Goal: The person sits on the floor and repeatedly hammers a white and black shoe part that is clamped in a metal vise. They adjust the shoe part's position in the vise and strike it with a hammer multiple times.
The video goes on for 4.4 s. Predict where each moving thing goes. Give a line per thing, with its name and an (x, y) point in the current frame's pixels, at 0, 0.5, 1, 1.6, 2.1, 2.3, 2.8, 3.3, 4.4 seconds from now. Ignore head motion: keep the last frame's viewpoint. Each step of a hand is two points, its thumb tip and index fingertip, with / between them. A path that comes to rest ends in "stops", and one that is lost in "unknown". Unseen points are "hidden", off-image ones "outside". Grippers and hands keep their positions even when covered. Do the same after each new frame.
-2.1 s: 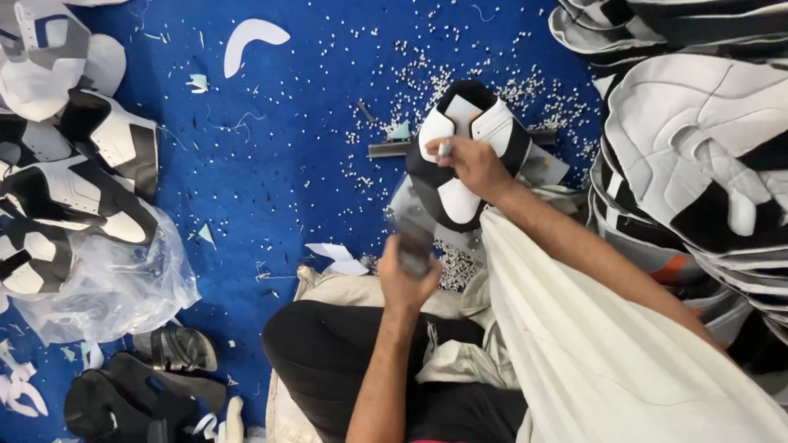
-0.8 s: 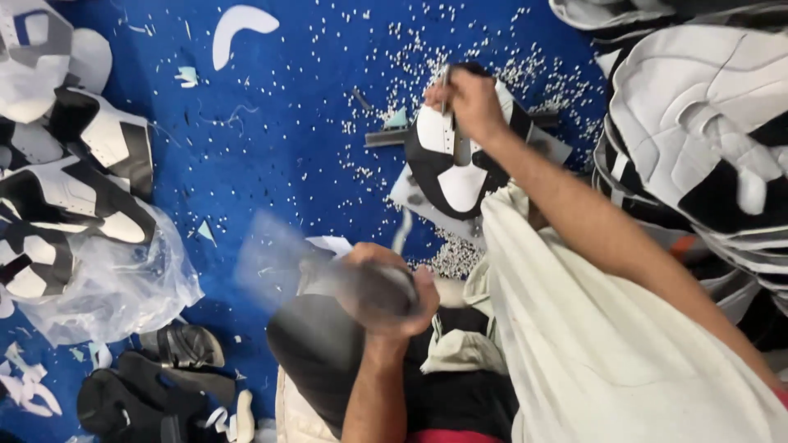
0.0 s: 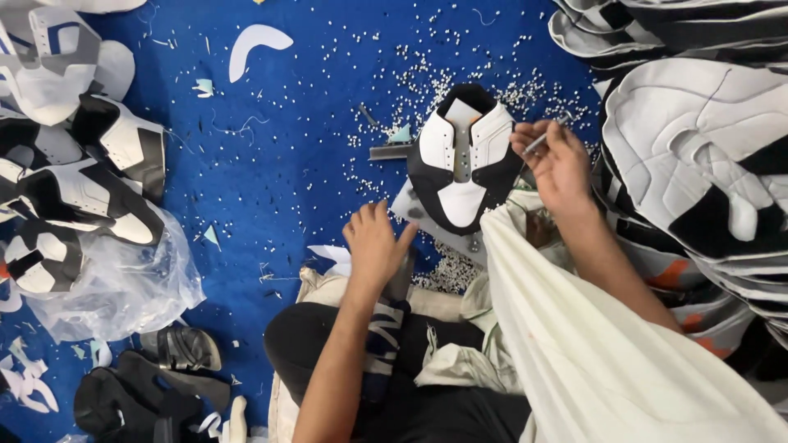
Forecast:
small metal hole punch: (536, 144) (589, 57) (547, 61) (503, 65) hidden hidden hidden hidden hidden
black and white shoe upper: (463, 160) (86, 53) (1, 151) stops
white and grey shoe upper with blue stripes: hidden outside outside (449, 83) (471, 124) (473, 127) (491, 176) (487, 177) (493, 140)
left hand: (415, 225)/(381, 201) (319, 177)/(315, 169) (407, 207)/(413, 189) (415, 118)/(419, 88) (452, 209)/(472, 177) (454, 205)/(461, 178) (447, 200)/(395, 157) (443, 198)/(410, 175) (422, 250)/(398, 211)
right hand: (556, 124)/(539, 128) (607, 55)/(573, 40) (587, 39)/(562, 44) (479, 90)/(469, 57) (492, 152)/(484, 146) (508, 140)/(492, 126) (563, 158)/(560, 145) (556, 140)/(549, 144) (536, 163)/(529, 155)

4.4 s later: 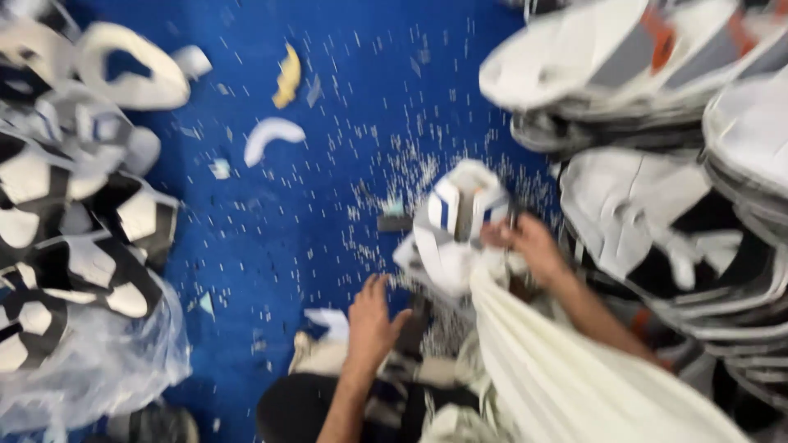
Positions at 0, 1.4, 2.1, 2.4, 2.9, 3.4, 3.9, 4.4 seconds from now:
flat metal striking bar with wrapped handle: (406, 345) (444, 286) (403, 352) (434, 249) (443, 270) (431, 296) (403, 258) (424, 277)
small metal hole punch: hidden (462, 257) (467, 230) (473, 192) (476, 193) (476, 181) (480, 190) (471, 204)
left hand: (408, 313)/(385, 276) (444, 326)/(429, 318) (451, 316)/(430, 311) (454, 310)/(425, 295) (459, 305)/(434, 293) (455, 299)/(428, 291) (450, 310)/(423, 300) (443, 327)/(421, 321)
right hand: (503, 230)/(496, 224) (458, 250)/(444, 237) (465, 233)/(456, 232) (471, 194)/(464, 194) (470, 193)/(464, 194) (470, 185)/(466, 188) (476, 185)/(472, 191) (468, 197)/(462, 201)

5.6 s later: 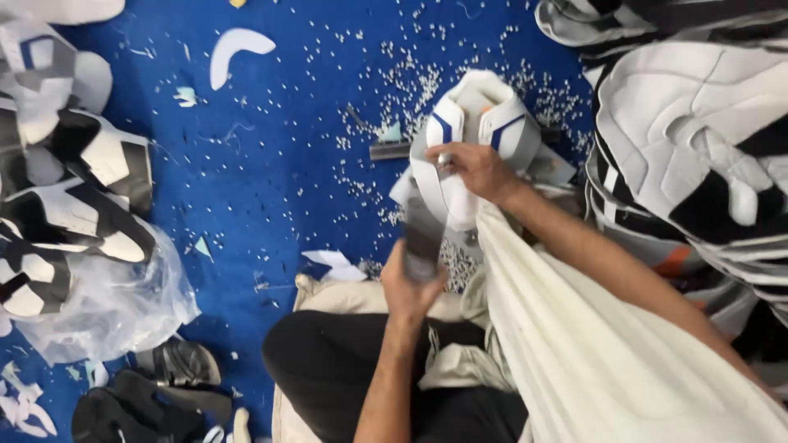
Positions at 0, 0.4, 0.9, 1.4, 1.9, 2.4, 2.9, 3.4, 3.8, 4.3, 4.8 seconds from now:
flat metal striking bar with wrapped handle: (422, 228) (429, 216) (425, 195) (409, 195) (411, 223) (402, 284) (402, 284) (402, 284) (402, 284) (410, 261) (334, 374)
small metal hole punch: (443, 161) (444, 148) (458, 122) (463, 83) (476, 87) hidden hidden hidden (491, 164) (475, 135) (465, 163)
white and grey shoe upper with blue stripes: (473, 145) (473, 145) (473, 145) (473, 145) (473, 145) outside outside outside hidden hidden hidden
white and grey shoe upper with blue stripes: hidden hidden hidden hidden outside outside (433, 158) (457, 124) (457, 164) (467, 141) (467, 141)
left hand: (441, 258)/(418, 254) (442, 243)/(418, 240) (444, 245)/(419, 239) (437, 249)/(415, 240) (427, 275)/(405, 263) (341, 104)/(326, 95) (390, 140)/(387, 123) (430, 202)/(440, 160) (459, 255)/(461, 219) (429, 305)/(388, 263) (441, 316)/(385, 279)
right hand: (447, 151)/(435, 144) (452, 147)/(443, 142) (456, 109)/(452, 109) (457, 76)/(452, 83) (478, 80)/(468, 81) outside (472, 128)/(476, 68) (519, 154)/(486, 127) (490, 170)/(480, 158) (467, 153)/(466, 153) (461, 174)/(448, 164)

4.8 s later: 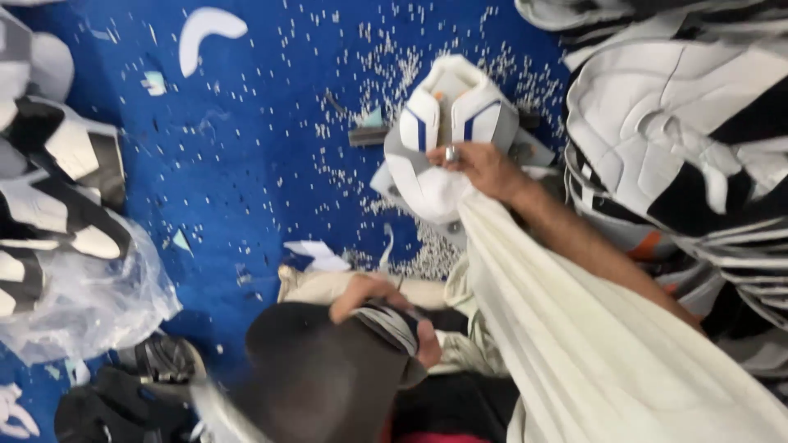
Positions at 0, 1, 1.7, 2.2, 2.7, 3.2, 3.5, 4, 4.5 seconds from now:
flat metal striking bar with wrapped handle: (323, 381) (425, 200) (372, 285) (390, 295) (353, 374) (367, 221) (325, 423) (300, 280) (374, 219)
small metal hole punch: (451, 155) (469, 123) (455, 109) (462, 95) (477, 80) (440, 121) (425, 127) (429, 115) (433, 102)
left hand: (430, 316)/(372, 281) (443, 254)/(419, 245) (439, 259)/(409, 248) (437, 251)/(406, 240) (434, 277)/(392, 263) (413, 268)/(386, 265) (408, 346)/(365, 320) (411, 295)/(374, 281) (423, 265)/(394, 259)
right hand: (447, 166)/(433, 156) (462, 119)/(458, 126) (452, 117)/(443, 115) (456, 97)/(446, 96) (468, 79)/(464, 84) (432, 129)/(428, 125) (421, 140)/(416, 141) (426, 123)/(420, 126) (426, 106)/(420, 110)

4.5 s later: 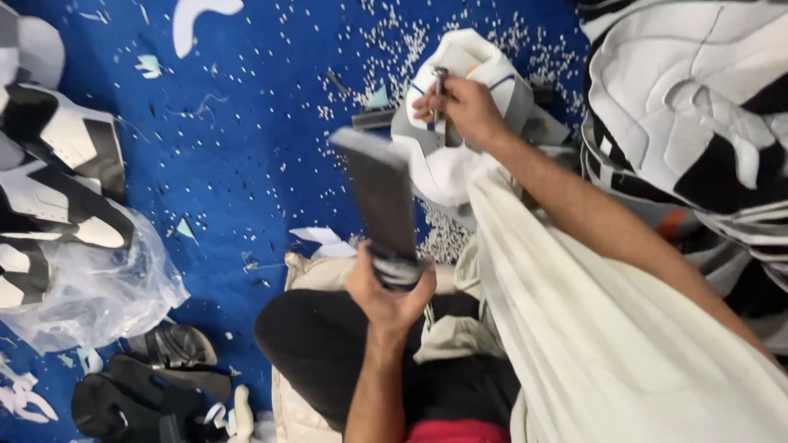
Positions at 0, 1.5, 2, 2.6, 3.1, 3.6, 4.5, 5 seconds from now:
flat metal striking bar with wrapped handle: (382, 209) (409, 214) (400, 293) (400, 293) (400, 293) (400, 293) (400, 293) (390, 268)
small metal hole punch: (438, 94) (436, 108) (522, 58) (504, 44) (493, 35) (496, 82) (481, 123) (462, 127)
white and grey shoe upper with blue stripes: (458, 117) (458, 117) (456, 147) outside stops
white and grey shoe upper with blue stripes: hidden hidden outside (411, 59) (437, 55) (434, 97) (452, 135) (451, 117)
left hand: (430, 256)/(402, 251) (422, 232)/(400, 226) (413, 169)/(383, 156) (383, 198)/(376, 165) (395, 86)/(402, 54) (404, 113)/(414, 77) (452, 251)/(453, 215) (414, 316)/(374, 275)
right hand: (431, 98)/(426, 101) (435, 101)/(438, 100) (522, 62)/(496, 52) (544, 106)/(510, 105) (477, 55)/(466, 18) (468, 73)/(456, 45) (471, 137)/(465, 135) (455, 140)/(450, 140)

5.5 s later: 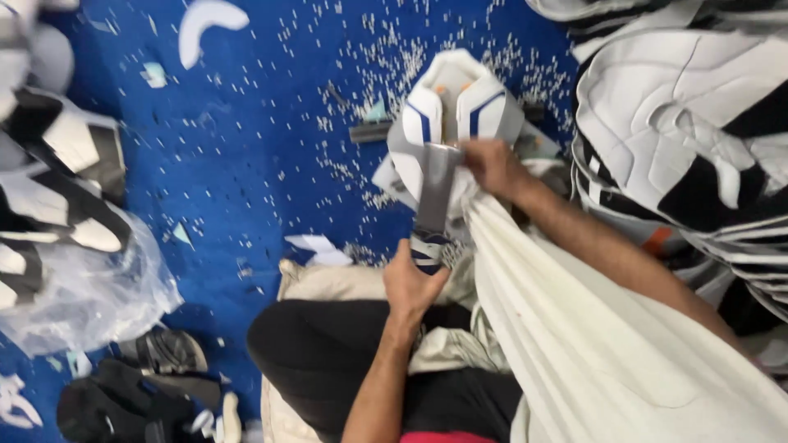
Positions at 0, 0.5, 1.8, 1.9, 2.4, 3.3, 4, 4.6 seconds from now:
flat metal striking bar with wrapped handle: (435, 207) (336, 368) (413, 187) (380, 220) (375, 193) (259, 327) (241, 396) (373, 260)
small metal hole punch: (461, 135) (460, 127) (473, 83) (465, 91) (476, 76) (427, 136) (435, 119) (422, 139)
left hand: (443, 264)/(419, 250) (429, 293)/(394, 276) (441, 250)/(413, 241) (435, 256)/(405, 246) (433, 266)/(379, 255) (401, 322)/(355, 311) (404, 319)/(351, 308) (419, 253)/(385, 234)
right hand: (459, 153)/(446, 146) (455, 141)/(446, 142) (462, 91)/(455, 95) (460, 92)/(453, 95) (472, 71)/(465, 79) (426, 140)/(423, 146) (433, 125)/(426, 129) (429, 132)/(418, 134)

